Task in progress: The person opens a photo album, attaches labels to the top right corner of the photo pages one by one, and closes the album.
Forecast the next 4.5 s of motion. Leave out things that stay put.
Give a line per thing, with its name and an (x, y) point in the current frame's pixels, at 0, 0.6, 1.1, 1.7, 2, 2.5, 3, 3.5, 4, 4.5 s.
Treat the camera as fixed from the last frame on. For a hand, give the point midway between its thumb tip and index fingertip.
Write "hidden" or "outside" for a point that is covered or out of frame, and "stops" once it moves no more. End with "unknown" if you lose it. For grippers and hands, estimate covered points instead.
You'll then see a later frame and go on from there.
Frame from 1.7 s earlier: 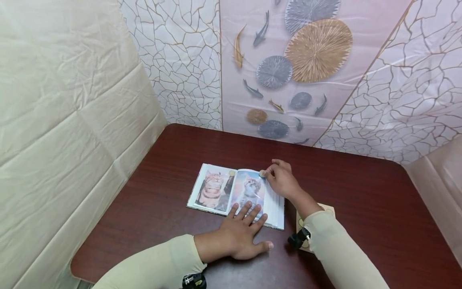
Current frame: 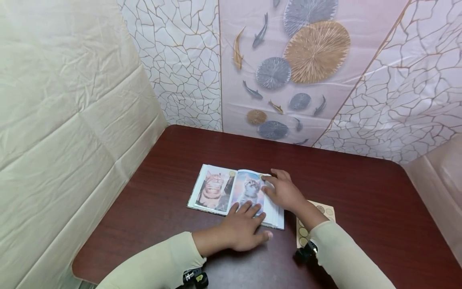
left hand: (272, 221) (265, 209) (250, 194) (227, 178) (219, 174) (213, 169) (213, 165) (215, 163) (217, 161) (213, 161)
right hand: (267, 181) (272, 190) (278, 193) (286, 201) (288, 205) (288, 210) (287, 213) stops

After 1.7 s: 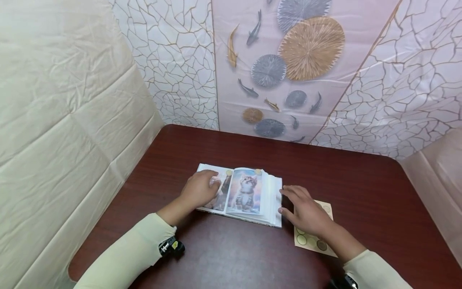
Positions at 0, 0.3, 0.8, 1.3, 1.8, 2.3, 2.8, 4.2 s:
photo album: (234, 195) (234, 195) (234, 195) (234, 195) (234, 195) (234, 195) (234, 195) (249, 193)
left hand: (224, 177) (215, 173) (210, 169) (209, 164) (211, 162) (214, 160) (210, 161) (231, 159)
right hand: (283, 199) (285, 203) (285, 208) (285, 211) (284, 212) stops

